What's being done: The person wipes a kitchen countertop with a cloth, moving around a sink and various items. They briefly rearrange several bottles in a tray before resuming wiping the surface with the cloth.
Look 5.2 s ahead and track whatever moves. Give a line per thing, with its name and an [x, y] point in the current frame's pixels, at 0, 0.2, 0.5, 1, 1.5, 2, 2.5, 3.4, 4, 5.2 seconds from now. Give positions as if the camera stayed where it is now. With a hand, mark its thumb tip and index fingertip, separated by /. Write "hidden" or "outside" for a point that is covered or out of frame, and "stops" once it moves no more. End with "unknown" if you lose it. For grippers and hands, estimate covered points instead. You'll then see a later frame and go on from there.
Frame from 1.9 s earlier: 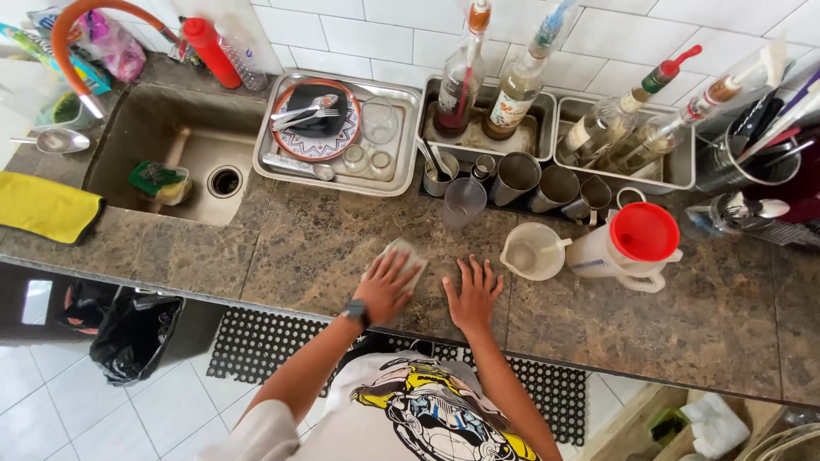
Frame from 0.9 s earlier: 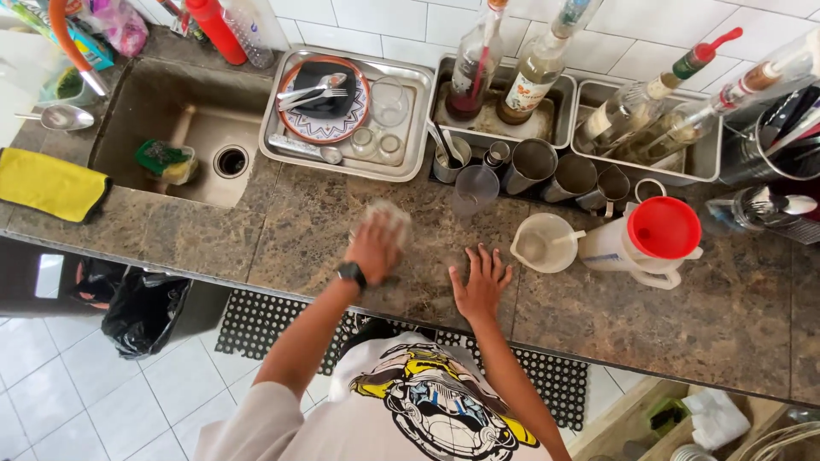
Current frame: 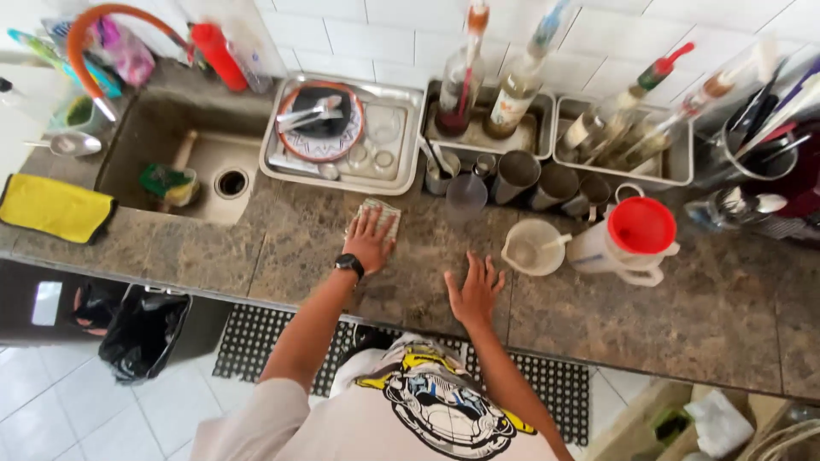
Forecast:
small pale checked cloth: [375, 220] [384, 214] [419, 265] [374, 228] [400, 281] [334, 214] [300, 260] [283, 232] [335, 279] [301, 216]
left hand: [395, 243]/[395, 217] [408, 228]/[406, 204] [431, 293]/[442, 266] [393, 249]/[394, 222] [410, 309]/[419, 281] [358, 227]/[351, 204] [322, 280]/[319, 253] [302, 248]/[302, 224] [345, 301]/[354, 274] [320, 235]/[319, 209]

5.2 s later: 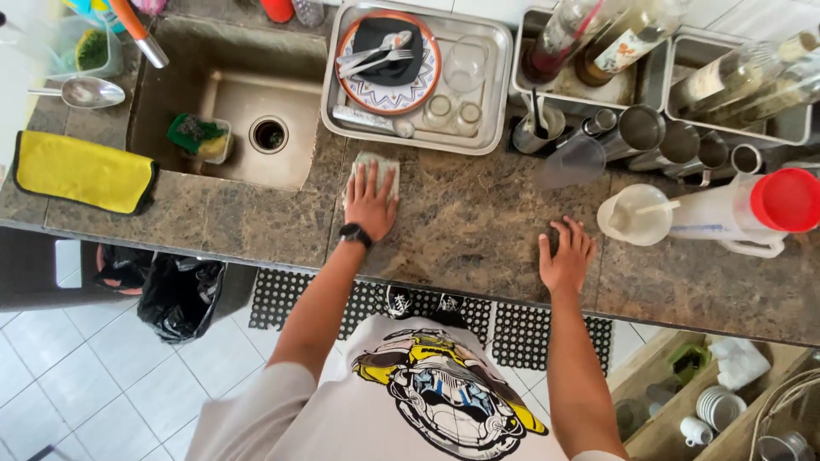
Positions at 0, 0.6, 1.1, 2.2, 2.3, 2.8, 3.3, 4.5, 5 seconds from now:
small pale checked cloth: [374, 178] [396, 236] [438, 201] [463, 247] [447, 229] [498, 213] [509, 258] [480, 232] [464, 233]
left hand: [397, 199]/[394, 170] [409, 262]/[418, 232] [450, 230]/[463, 200] [471, 277]/[486, 247] [458, 258]/[470, 227] [511, 243]/[520, 213] [502, 265]/[508, 244] [414, 269]/[406, 245] [288, 232]/[268, 210]
right hand: [542, 236]/[552, 226] [539, 236]/[549, 226] [542, 233]/[551, 221] [539, 237]/[549, 225] [539, 239]/[549, 226] [542, 237]/[550, 221] [511, 274]/[517, 251] [448, 253]/[476, 217] [438, 241]/[458, 211]

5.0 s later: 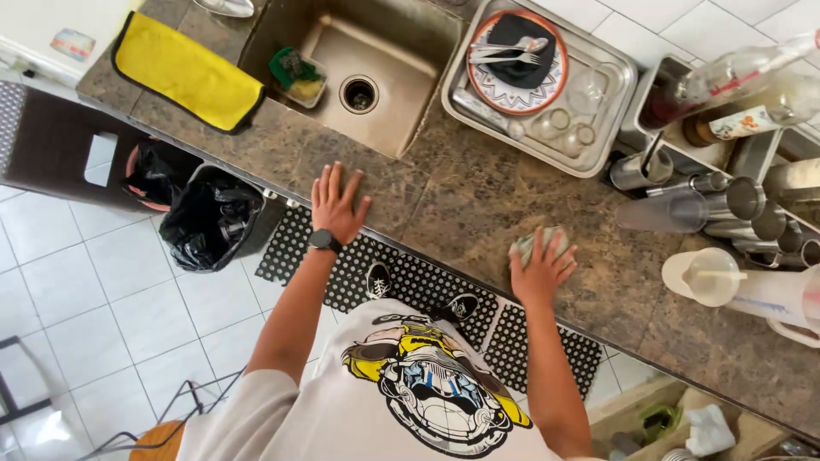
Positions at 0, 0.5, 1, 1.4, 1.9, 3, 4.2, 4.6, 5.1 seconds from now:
small pale checked cloth: [538, 248] [387, 209] [398, 185] [474, 183] [414, 215] [523, 208] [509, 244] [490, 189] [548, 222]
right hand: [510, 248]/[538, 226] [371, 232]/[382, 189] [372, 202]/[386, 165] [455, 183]/[471, 160] [399, 226]/[410, 193] [503, 186]/[540, 179] [481, 245]/[510, 220] [454, 195]/[486, 171] [517, 220]/[553, 202]

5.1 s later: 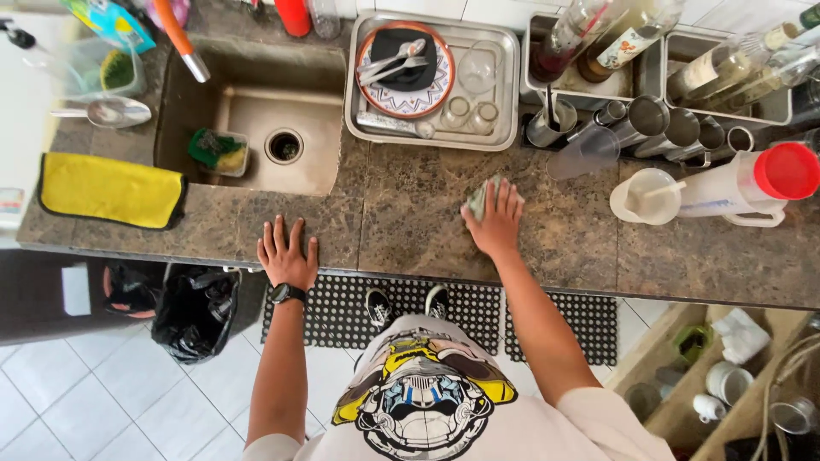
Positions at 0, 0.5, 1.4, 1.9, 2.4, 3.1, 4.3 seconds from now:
small pale checked cloth: [488, 201] [494, 246] [554, 225] [524, 247] [472, 245] [450, 235] [452, 208]
right hand: [458, 210]/[487, 181] [474, 258]/[486, 227] [526, 229]/[553, 207] [498, 254]/[523, 228] [454, 257]/[465, 223] [433, 256]/[446, 219] [430, 222]/[445, 190]

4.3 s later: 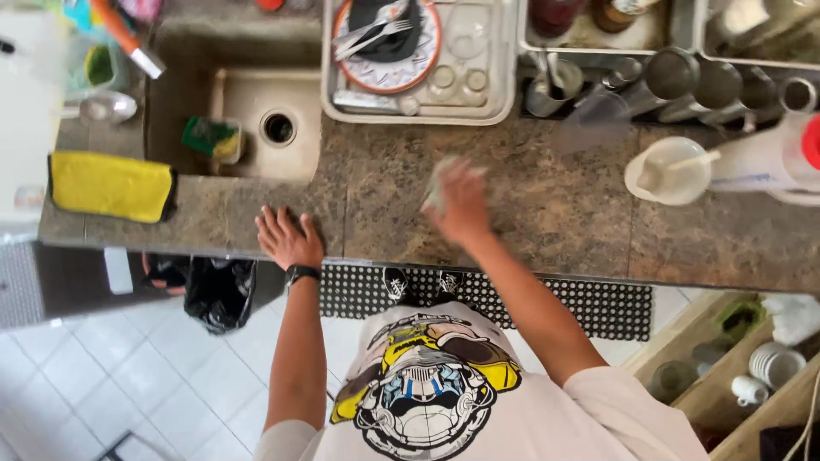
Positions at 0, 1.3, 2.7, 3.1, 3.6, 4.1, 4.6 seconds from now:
small pale checked cloth: [448, 184] [481, 182] [302, 200] [255, 224] [362, 174] [335, 206] [336, 159]
left hand: [308, 215]/[282, 207] [306, 208]/[278, 202] [246, 255]/[228, 235] [249, 260]/[229, 236] [254, 262]/[229, 236] [258, 260]/[237, 233] [264, 258]/[236, 231]
right hand: [426, 200]/[441, 165] [449, 194]/[480, 159] [287, 226]/[286, 187] [259, 249]/[235, 220] [337, 186]/[346, 154] [325, 227]/[322, 192] [319, 175]/[328, 135]

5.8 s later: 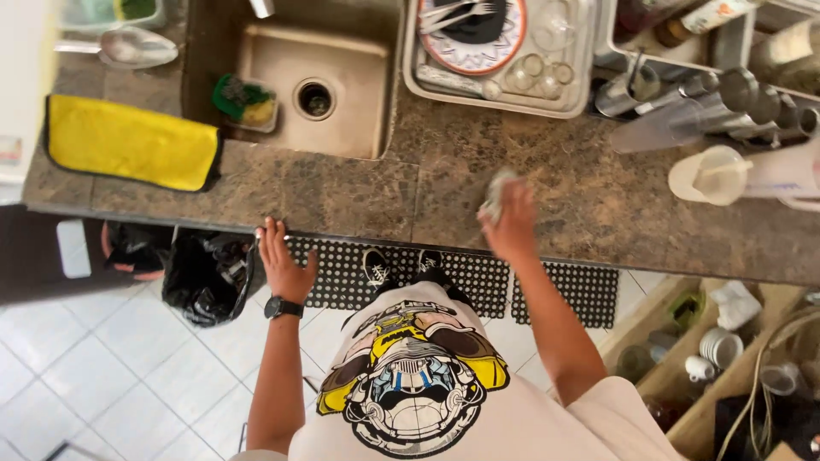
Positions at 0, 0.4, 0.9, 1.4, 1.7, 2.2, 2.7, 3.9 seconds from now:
small pale checked cloth: [502, 197] [453, 180] [588, 206] [532, 201] [587, 214] [538, 189] [628, 197] [692, 237]
left hand: [313, 254]/[282, 222] [313, 252]/[279, 223] [376, 221]/[348, 201] [457, 216]/[440, 191] [459, 216]/[442, 192] stops
right hand: [478, 210]/[506, 178] [431, 200]/[457, 159] [562, 214]/[598, 190] [512, 220]/[534, 181] [565, 229]/[590, 197] [520, 209]/[536, 172] [596, 206]/[630, 186] [665, 242]/[703, 221]

